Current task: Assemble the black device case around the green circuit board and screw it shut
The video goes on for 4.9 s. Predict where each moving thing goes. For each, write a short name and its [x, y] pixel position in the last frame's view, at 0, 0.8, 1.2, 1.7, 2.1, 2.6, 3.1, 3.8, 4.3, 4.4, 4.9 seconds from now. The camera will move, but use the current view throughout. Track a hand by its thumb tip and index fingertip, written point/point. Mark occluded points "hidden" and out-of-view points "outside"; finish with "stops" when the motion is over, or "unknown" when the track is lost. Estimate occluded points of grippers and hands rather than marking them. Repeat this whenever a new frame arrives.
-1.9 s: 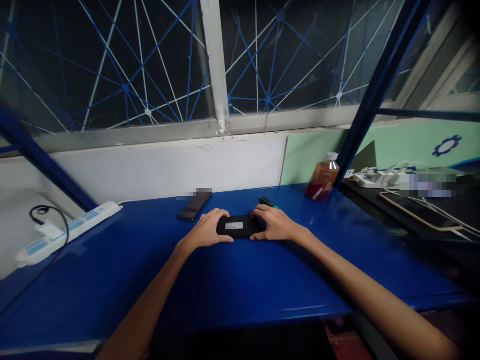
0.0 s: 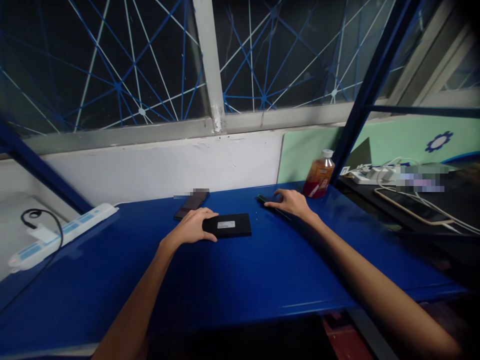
green and black screwdriver: [267, 203] [269, 191] [262, 196] [261, 196] [255, 198] [254, 198] [252, 202] [260, 195] stops
left hand: [218, 239]/[221, 215] [243, 237]/[240, 215] [243, 239]/[240, 217] [244, 236]/[240, 219] [245, 229]/[242, 224] [238, 225]/[240, 225] [237, 222]/[239, 222] [231, 211]/[234, 219] stops
right hand: [266, 204]/[275, 198] [265, 192]/[268, 197] [259, 198]/[261, 200] [259, 196]/[260, 199] [258, 195]/[256, 198] [256, 197]/[254, 198] [252, 205]/[253, 203] [262, 193]/[261, 194] [258, 198]/[257, 197] stops

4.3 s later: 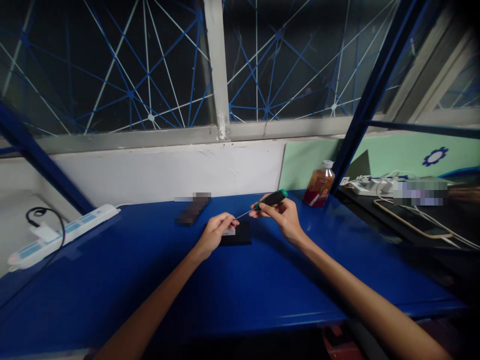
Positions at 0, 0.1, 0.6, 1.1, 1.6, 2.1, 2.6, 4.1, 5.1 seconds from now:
green and black screwdriver: [260, 205] [260, 205] [262, 205] [262, 206] [261, 205] [270, 197] [272, 197] [267, 200] [268, 203]
left hand: [234, 216]/[238, 225] [233, 215]/[238, 224] [235, 217]/[237, 224] [234, 215]/[236, 226] [233, 213]/[238, 226] [244, 241]/[244, 223] [242, 247]/[245, 225] [240, 236]/[240, 208] [242, 240]/[241, 216]
right hand: [261, 205]/[261, 204] [261, 205]/[261, 205] [263, 205]/[263, 204] [263, 207]/[262, 204] [260, 205]/[260, 206] [269, 195]/[272, 182] [272, 193]/[283, 177] [271, 194]/[281, 186] [272, 194]/[276, 188]

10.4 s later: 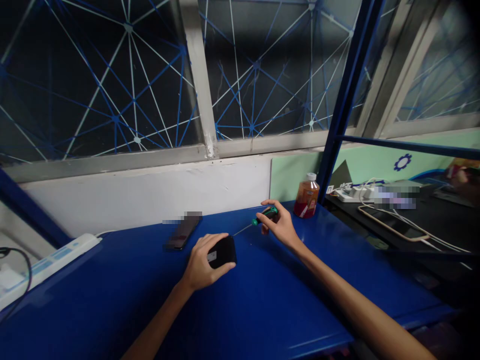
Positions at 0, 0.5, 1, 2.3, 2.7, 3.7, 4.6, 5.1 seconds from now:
green and black screwdriver: [257, 221] [256, 218] [257, 219] [258, 218] [265, 220] [260, 222] [254, 229] [252, 230]
left hand: [232, 261]/[229, 236] [233, 261]/[229, 236] [233, 261]/[229, 236] [237, 267]/[234, 239] [241, 277]/[239, 247] [237, 257]/[238, 244] [234, 255]/[235, 254] [234, 252]/[234, 252]
right hand: [259, 214]/[262, 205] [259, 213]/[264, 205] [259, 212]/[262, 204] [258, 214]/[264, 202] [264, 214]/[266, 206] [259, 214]/[264, 206] [252, 223]/[257, 213] [252, 223]/[257, 212]

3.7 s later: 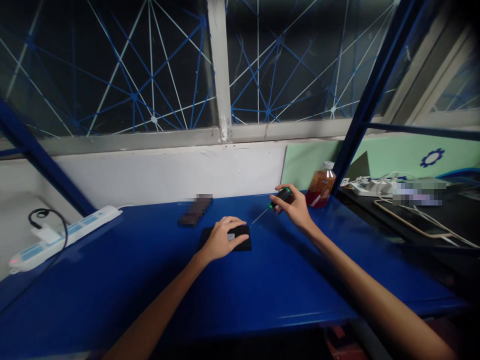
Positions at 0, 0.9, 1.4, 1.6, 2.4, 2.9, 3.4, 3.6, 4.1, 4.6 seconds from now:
black device case with white label: [229, 238] [229, 240] [229, 240] [229, 240] [229, 239] [229, 230] [227, 224] stops
green and black screwdriver: [272, 205] [266, 211] [264, 211] [263, 210] [268, 209] [272, 205] stops
left hand: [247, 236]/[248, 225] [245, 234]/[245, 234] [244, 231]/[244, 231] [243, 230]/[243, 230] [251, 250]/[248, 225] [246, 238]/[243, 219] [241, 230]/[238, 216] stops
right hand: [272, 196]/[276, 190] [264, 205]/[270, 196] [265, 204]/[270, 195] [265, 204]/[271, 195] [268, 202]/[275, 194] [273, 197]/[280, 191] [274, 197]/[281, 190] [277, 196]/[281, 189] [282, 192]/[281, 187] [283, 193]/[282, 190]

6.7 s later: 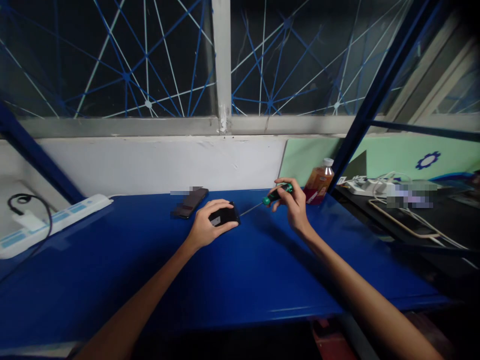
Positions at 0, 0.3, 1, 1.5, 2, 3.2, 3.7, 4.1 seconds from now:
left hand: [236, 223]/[234, 210] [237, 225]/[234, 210] [239, 227]/[235, 212] [238, 228]/[233, 219] [237, 227]/[227, 226] [238, 226]/[233, 213] stops

